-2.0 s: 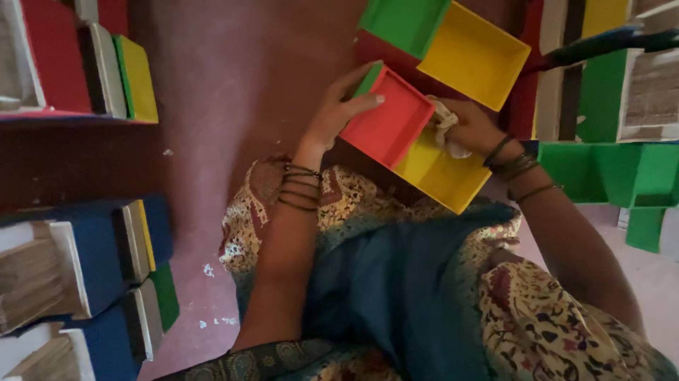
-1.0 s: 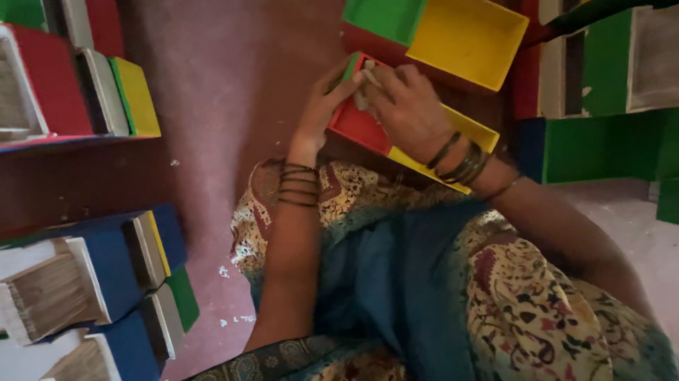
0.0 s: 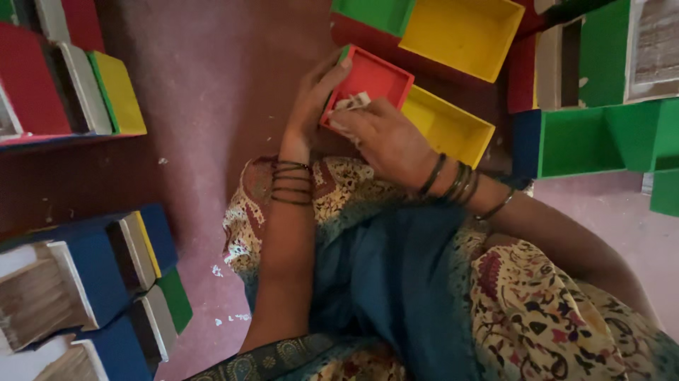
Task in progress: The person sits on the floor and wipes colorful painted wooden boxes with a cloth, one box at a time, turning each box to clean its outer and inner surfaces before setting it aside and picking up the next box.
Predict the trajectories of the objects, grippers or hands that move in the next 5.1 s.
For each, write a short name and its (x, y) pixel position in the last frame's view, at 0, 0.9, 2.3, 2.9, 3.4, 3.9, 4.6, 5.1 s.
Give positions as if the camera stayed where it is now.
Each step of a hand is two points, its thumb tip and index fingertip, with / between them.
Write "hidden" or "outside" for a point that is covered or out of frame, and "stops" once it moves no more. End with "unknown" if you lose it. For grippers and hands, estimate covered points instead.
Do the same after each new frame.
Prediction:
crumpled off-white cloth: (352, 108) (375, 71) (352, 102) (380, 70) (362, 78) (412, 61) (426, 113) (414, 124)
left hand: (342, 63)/(345, 51) (346, 63)/(351, 48) (347, 63)/(354, 46) (345, 63)/(350, 48) (347, 65)/(354, 47) (349, 61)/(357, 44) (351, 61)/(352, 44) (361, 86)/(349, 38)
right hand: (360, 142)/(334, 123) (388, 103)/(368, 78) (359, 136)/(341, 119) (390, 114)/(372, 91) (372, 103)/(349, 93) (412, 91)/(413, 71) (444, 124)/(430, 114) (414, 141)/(411, 105)

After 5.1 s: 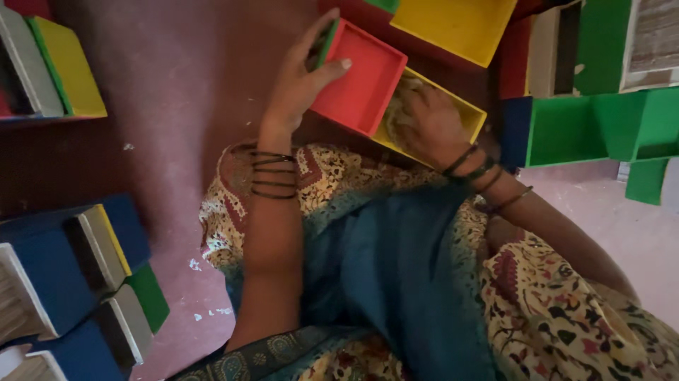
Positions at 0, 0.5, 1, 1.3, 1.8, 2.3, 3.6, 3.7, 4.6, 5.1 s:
red, yellow and blue wooden truck-shaped box: (390, 96) (390, 98) (392, 96) (392, 97) (392, 98) (391, 101) (373, 139) (372, 141) (371, 142) (376, 136)
crumpled off-white cloth: (401, 109) (399, 128) (421, 119) (413, 127) (409, 73) (445, 38) (391, 85) (342, 78) (338, 74) (420, 115)
left hand: (347, 68)/(334, 14) (341, 71)/(334, 13) (345, 70)/(338, 10) (343, 69)/(337, 9) (346, 70)/(338, 9) (335, 82)/(336, 12) (322, 134)/(318, 79) (316, 136)/(311, 82) (322, 138)/(318, 83) (316, 134)/(311, 80)
right hand: (401, 127)/(398, 89) (406, 143)/(391, 130) (422, 138)/(418, 114) (416, 142)/(418, 117) (404, 96)/(419, 61) (474, 67)/(470, 16) (421, 114)/(405, 83) (381, 124)/(350, 98) (362, 111)/(334, 83) (451, 141)/(440, 124)

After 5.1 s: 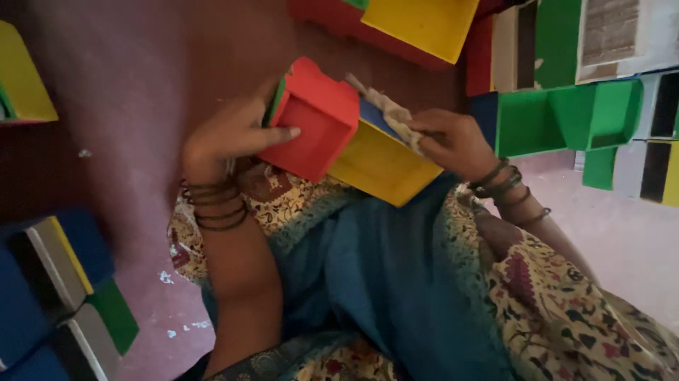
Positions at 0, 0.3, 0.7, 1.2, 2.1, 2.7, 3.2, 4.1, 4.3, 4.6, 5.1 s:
red, yellow and blue wooden truck-shaped box: (351, 135) (354, 128) (354, 110) (353, 80) (361, 88) (359, 90) (359, 90) (359, 90) (358, 87) (359, 99) (361, 114)
crumpled off-white cloth: (393, 114) (443, 134) (434, 104) (436, 112) (570, 111) (525, 138) (461, 123) (413, 93) (386, 96) (380, 102) (363, 107)
left hand: (290, 136)/(283, 82) (300, 103)/(290, 66) (293, 59)/(289, 40) (284, 41)/(288, 40) (405, 105)/(403, 83) (384, 158)/(373, 131) (337, 117)/(335, 104) (282, 31)/(288, 24) (302, 50)/(292, 25) (294, 84)/(289, 40) (289, 114)/(286, 48)
right hand: (424, 139)/(412, 122) (463, 136)/(453, 125) (425, 119)/(431, 95) (421, 81)/(439, 98) (616, 127)/(643, 80) (577, 135)/(618, 106) (481, 102)/(490, 99) (420, 106)/(434, 81) (391, 110)/(394, 92) (374, 131)/(383, 119) (362, 129)/(362, 102)

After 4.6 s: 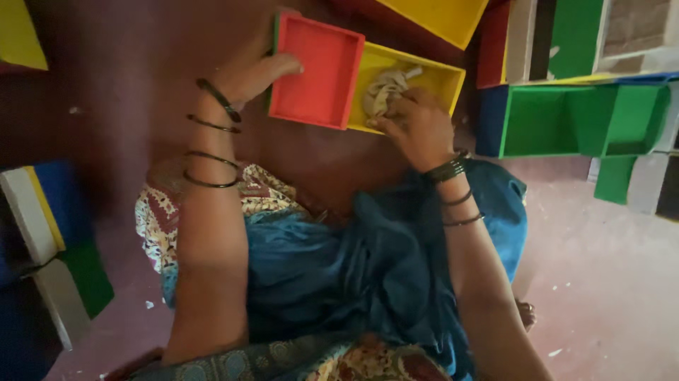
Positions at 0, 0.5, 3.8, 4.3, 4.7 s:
crumpled off-white cloth: (387, 92) (370, 95) (371, 122) (431, 48) (354, 50)
left hand: (300, 64)/(300, 19) (291, 93)/(294, 25) unknown
right hand: (379, 121)/(390, 110) (367, 118)/(369, 89) (376, 115)/(382, 92) (439, 73)/(455, 43) (353, 104)/(338, 84)

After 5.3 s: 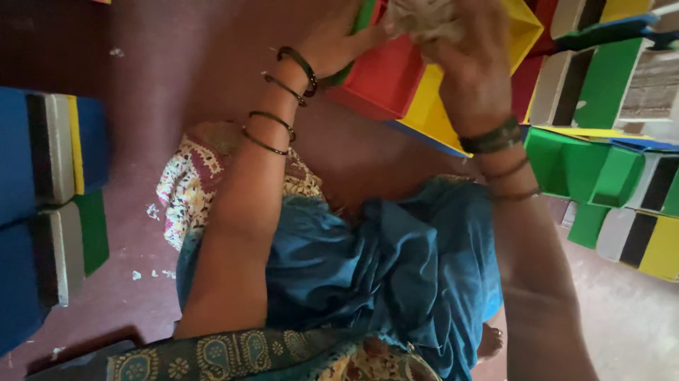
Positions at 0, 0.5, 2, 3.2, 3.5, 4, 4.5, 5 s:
red, yellow and blue wooden truck-shaped box: (422, 80) (413, 79) (388, 81) (396, 81) (389, 83) (379, 89) (401, 73) (353, 102)
crumpled off-white cloth: (424, 19) (407, 32) (476, 154) (463, 150) (450, 139) (460, 119) (439, 153) (412, 196)
left hand: (385, 32)/(372, 5) (382, 25)/(372, 8) (344, 19)/(336, 3) (352, 24)/(347, 16) (351, 26)/(347, 14) (335, 31)/(326, 4) (247, 68)/(275, 19) (312, 96)/(350, 87)
right hand: (433, 62)/(425, 49) (408, 87)/(404, 78) (484, 166)/(491, 155) (471, 177)/(474, 161) (454, 133)/(440, 127) (435, 126)/(423, 117) (424, 176)/(425, 151) (354, 235)/(400, 191)

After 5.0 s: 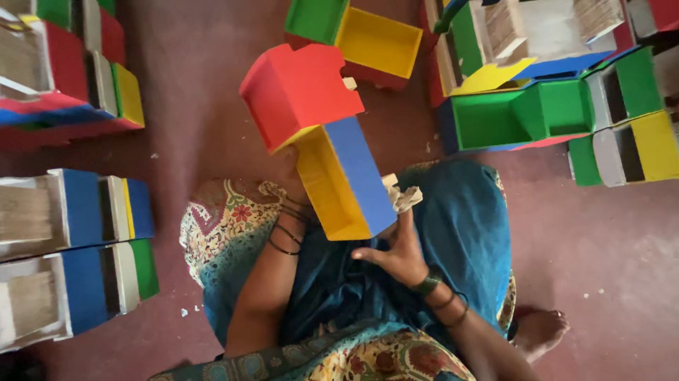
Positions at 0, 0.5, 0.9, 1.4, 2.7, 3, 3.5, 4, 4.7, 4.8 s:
red, yellow and blue wooden truck-shaped box: (324, 140) (349, 162) (346, 181) (359, 191) (360, 204) (345, 176) (355, 149) (357, 163) (357, 146) (369, 149)
crumpled off-white cloth: (404, 198) (391, 199) (414, 167) (356, 163) (393, 155) (502, 125) (413, 195) (423, 178) (405, 210) (404, 228)
left hand: (293, 147)/(321, 132) (313, 140)/(352, 126) (320, 136)/(361, 123) (328, 140)/(372, 129) (330, 159)/(373, 144) (327, 164)/(359, 142) (358, 172)/(378, 137) (372, 183)/(386, 146) (376, 196)/(386, 154) (377, 195)/(387, 153)
right hand: (364, 249)/(394, 198) (377, 246)/(382, 226) (450, 167)/(444, 163) (346, 194)/(342, 187) (386, 188)/(369, 174) (500, 145)/(492, 120) (426, 224)/(427, 174) (414, 197)/(426, 168) (406, 234)/(416, 215) (419, 253)/(429, 228)

